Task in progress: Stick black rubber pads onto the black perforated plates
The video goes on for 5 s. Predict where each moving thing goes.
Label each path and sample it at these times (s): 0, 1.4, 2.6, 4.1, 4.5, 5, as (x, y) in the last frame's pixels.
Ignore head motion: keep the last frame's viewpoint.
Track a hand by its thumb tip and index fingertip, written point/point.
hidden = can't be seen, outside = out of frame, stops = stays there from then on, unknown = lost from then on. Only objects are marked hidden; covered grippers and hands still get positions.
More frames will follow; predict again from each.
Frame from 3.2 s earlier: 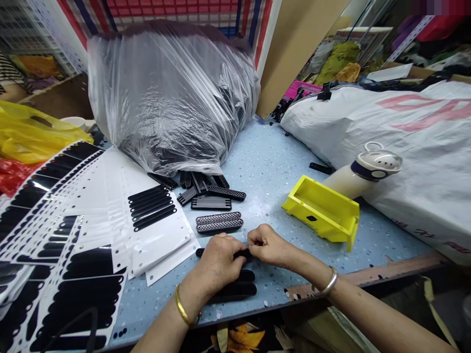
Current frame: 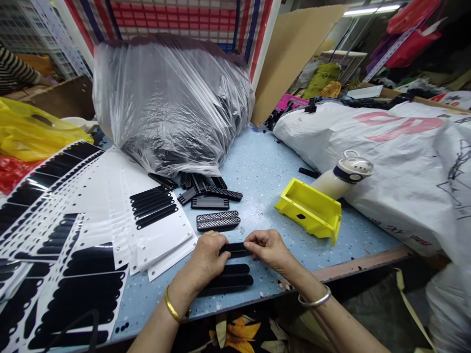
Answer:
black perforated plate: (228, 253) (230, 254) (231, 255) (214, 262) (218, 264) (218, 264)
black rubber pad: (230, 247) (232, 247) (233, 249) (214, 260) (218, 262) (218, 262)
white backing sheet with black pads: (158, 223) (158, 223) (158, 223) (158, 223) (159, 220) (143, 231)
thin black pick tool: hidden (277, 242) (280, 244) (267, 241) stops
left hand: (227, 253)/(228, 252) (225, 253)/(228, 249) (223, 253)/(224, 251) (192, 256)/(203, 247) (156, 260)/(159, 239) (119, 266)/(131, 262)
right hand: (242, 244)/(246, 248) (239, 246)/(239, 252) (238, 236)/(244, 247) (230, 243)/(242, 259) (237, 232)/(241, 242) (201, 243)/(202, 234)

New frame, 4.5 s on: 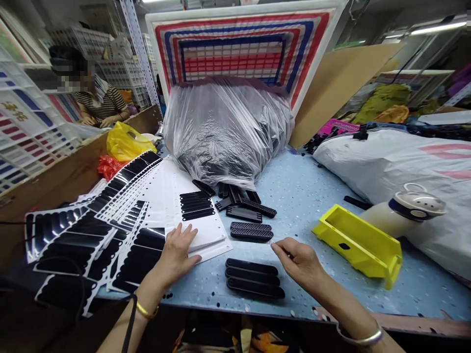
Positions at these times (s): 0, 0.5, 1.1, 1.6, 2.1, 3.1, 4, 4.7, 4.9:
black perforated plate: (252, 234) (252, 234) (252, 234) (252, 234) (252, 234) (252, 234) (252, 234) (255, 250) (254, 251)
black rubber pad: (198, 215) (198, 215) (198, 215) (198, 215) (180, 259) (260, 249) (254, 243) (264, 247) (261, 248)
white backing sheet with black pads: (199, 220) (191, 224) (188, 248) (188, 259) (175, 271) (190, 223) stops
left hand: (194, 253)/(198, 235) (173, 246)/(180, 246) (167, 259)/(177, 264) (175, 261)/(175, 253) (174, 280)/(178, 275) (234, 232)/(231, 243) (238, 233)/(234, 242) (234, 250)/(239, 247) (235, 253)/(241, 245)
right hand: (271, 243)/(273, 255) (239, 243)/(240, 236) (210, 267)/(194, 268) (194, 263)/(189, 257) (173, 267)/(177, 277) (289, 266)/(277, 256) (274, 246)/(267, 251) (278, 250)/(272, 251) (280, 250)/(272, 251)

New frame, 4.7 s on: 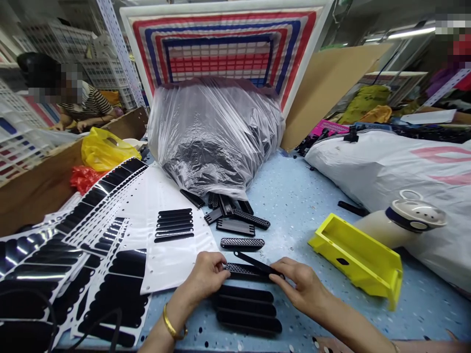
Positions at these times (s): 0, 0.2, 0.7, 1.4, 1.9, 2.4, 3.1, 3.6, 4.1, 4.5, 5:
black rubber pad: (258, 265) (254, 266) (246, 269) (239, 264) (240, 266) (243, 268) (241, 269) stops
left hand: (225, 271)/(230, 267) (225, 276)/(232, 265) (225, 272)/(230, 268) (229, 261)/(223, 267) (233, 261)/(227, 269) (225, 273)/(230, 262) (225, 272)/(231, 265) (226, 272)/(230, 266) (226, 272)/(230, 266) (225, 272)/(230, 267) (226, 265)/(229, 265)
right hand: (272, 270)/(266, 271) (275, 272)/(266, 272) (267, 272)/(264, 277) (263, 275)/(259, 249) (253, 267)/(246, 269) (258, 269)/(254, 274) (256, 270)/(253, 277) stops

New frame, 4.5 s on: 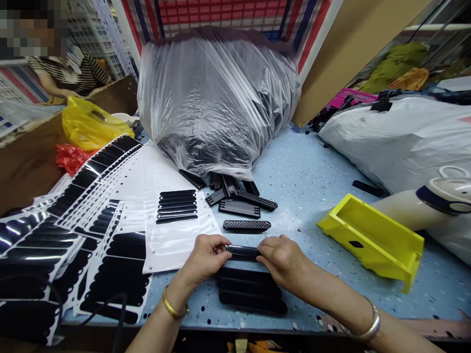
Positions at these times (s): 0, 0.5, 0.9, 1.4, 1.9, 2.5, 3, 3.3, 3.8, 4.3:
black perforated plate: (244, 256) (243, 256) (244, 256) (245, 257) (245, 257) (243, 258) (247, 258) (251, 257) stops
black rubber pad: (244, 251) (243, 251) (244, 251) (245, 252) (245, 251) (244, 252) (247, 252) (252, 253) stops
left hand: (229, 255)/(234, 249) (230, 248)/(233, 247) (233, 245)/(231, 250) (232, 244)/(230, 252) (234, 244)/(230, 253) (230, 245)/(230, 249) (228, 250)/(245, 249) (234, 263)/(256, 255) (237, 263)/(257, 256) (245, 255)/(264, 258)
right hand: (260, 254)/(260, 262) (260, 254)/(260, 261) (260, 255)/(260, 261) (259, 255)/(256, 256) (258, 255)/(252, 255) (257, 257)/(254, 257) (255, 257)/(256, 259) (257, 258)/(257, 259) (256, 258)/(253, 256) (257, 257)/(258, 260)

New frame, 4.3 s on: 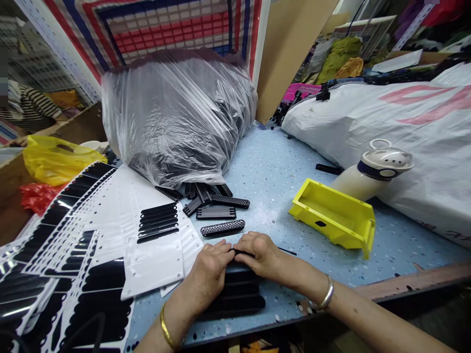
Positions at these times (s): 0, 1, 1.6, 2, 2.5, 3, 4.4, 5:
thin black pick tool: (286, 251) hidden hidden (280, 248) (274, 244) (261, 255) (254, 255) (274, 233)
left hand: (223, 257)/(240, 256) (231, 260)/(241, 257) (239, 256)/(242, 259) (238, 256)/(241, 260) (246, 258)/(245, 257) stops
right hand: (235, 256)/(237, 260) (257, 259)/(251, 245) (257, 255)/(254, 255) (280, 249)/(277, 248) (280, 247)/(274, 252) (265, 257)/(260, 264) (254, 253)/(261, 270) (270, 245)/(267, 249)

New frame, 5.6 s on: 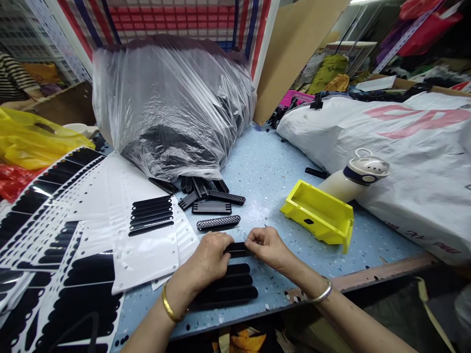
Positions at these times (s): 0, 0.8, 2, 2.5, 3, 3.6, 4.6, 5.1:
thin black pick tool: (266, 227) (264, 227) (265, 227) (265, 227) (264, 227) (263, 227) (273, 236) (273, 236)
left hand: (225, 255)/(234, 252) (219, 253)/(223, 261) (220, 254)/(224, 262) (220, 254)/(224, 262) (220, 253)/(225, 261) (220, 254)/(224, 262) (219, 254)/(220, 253) (219, 255)/(218, 256)
right hand: (244, 243)/(248, 248) (242, 245)/(248, 252) (246, 246)/(250, 251) (247, 247)/(251, 251) (247, 247)/(253, 251) (245, 248)/(252, 252) (229, 244)/(244, 251) (232, 237)/(241, 246)

